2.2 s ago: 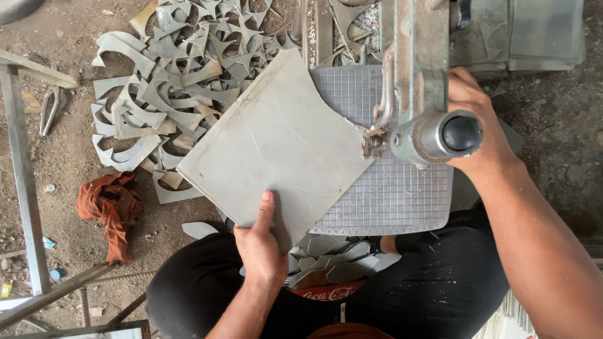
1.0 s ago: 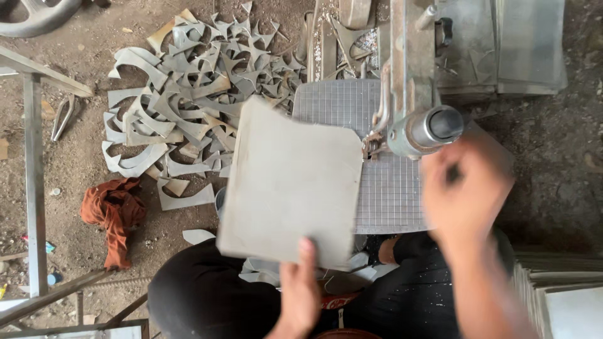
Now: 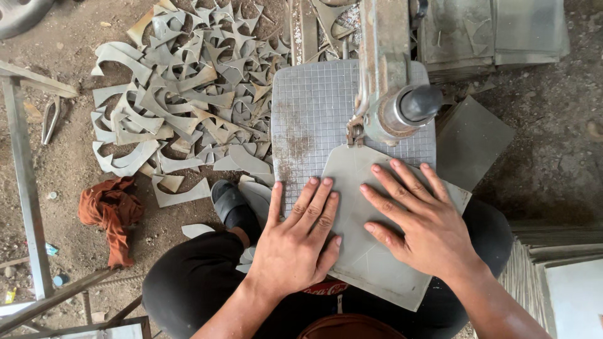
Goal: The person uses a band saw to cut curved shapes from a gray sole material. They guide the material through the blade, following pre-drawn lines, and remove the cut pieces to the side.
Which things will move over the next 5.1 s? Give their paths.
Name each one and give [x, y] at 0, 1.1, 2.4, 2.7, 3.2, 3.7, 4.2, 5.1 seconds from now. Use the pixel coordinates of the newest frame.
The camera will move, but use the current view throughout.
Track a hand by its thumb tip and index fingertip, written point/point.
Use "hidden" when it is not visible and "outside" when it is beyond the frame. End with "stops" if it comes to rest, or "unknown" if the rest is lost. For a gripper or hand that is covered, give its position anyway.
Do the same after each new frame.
gray sheet of sole material: [372, 226] [370, 205] [366, 178] [370, 175] [382, 177] [381, 168] [381, 157] [362, 129]
left hand: [336, 237]/[332, 193] [324, 214]/[335, 171] [323, 181]/[333, 136] [323, 177]/[333, 132] [336, 179]/[333, 134] [342, 174]/[331, 127] [330, 158]/[329, 112] [333, 125]/[325, 72]
right hand: [367, 226]/[364, 187] [380, 191]/[375, 166] [381, 159]/[380, 144] [382, 153]/[381, 147] [394, 149]/[382, 135] [393, 136]/[384, 125] [392, 123]/[382, 106] [392, 69]/[390, 65]

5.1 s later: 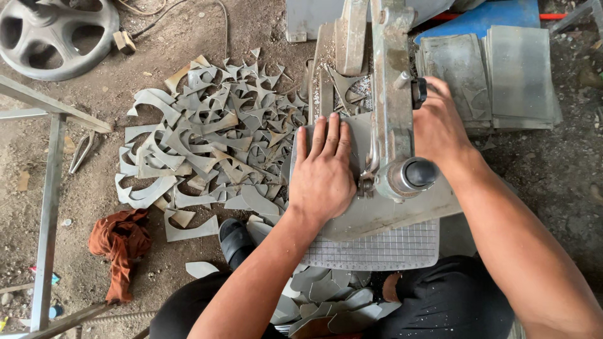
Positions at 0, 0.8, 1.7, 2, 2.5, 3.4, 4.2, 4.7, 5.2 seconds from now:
gray sheet of sole material: [369, 171] [360, 162] [346, 135] [336, 126] [313, 129] [293, 186] [290, 188] [289, 183] [282, 192]
left hand: [344, 166]/[340, 121] [337, 160]/[328, 112] [334, 130]/[311, 95] [334, 123]/[298, 90] [331, 198]/[315, 115] [354, 225]/[325, 182] [351, 218]/[348, 179] [352, 210]/[349, 173] [327, 205]/[321, 164]
right hand: [397, 123]/[396, 119] [381, 180]/[387, 147] [360, 121]/[358, 86] [349, 111]/[337, 95] [319, 114]/[298, 93] [389, 235]/[387, 207] [384, 216]/[384, 190] [383, 209]/[382, 190] [346, 251]/[348, 221]

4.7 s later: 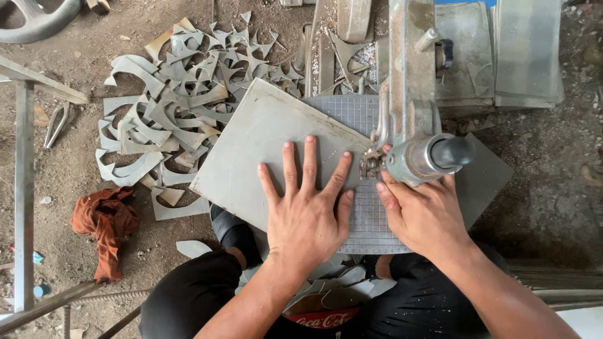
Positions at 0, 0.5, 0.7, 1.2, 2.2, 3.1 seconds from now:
gray sheet of sole material: [281, 165] [274, 174] [280, 191] [285, 192] [371, 247] [386, 263]
gray oval sole cutout: hidden [341, 177] [346, 180] [342, 287] [346, 294] [346, 294]
left hand: [349, 194]/[346, 153] [322, 188]/[315, 144] [309, 190]/[313, 154] [314, 187]/[313, 154] [349, 251]/[328, 210] [292, 264]/[290, 253]
right hand: [382, 192]/[380, 171] [343, 237]/[345, 205] [330, 278]/[342, 228] [370, 320]/[369, 311] [404, 297]/[413, 308] [397, 279]/[398, 247]

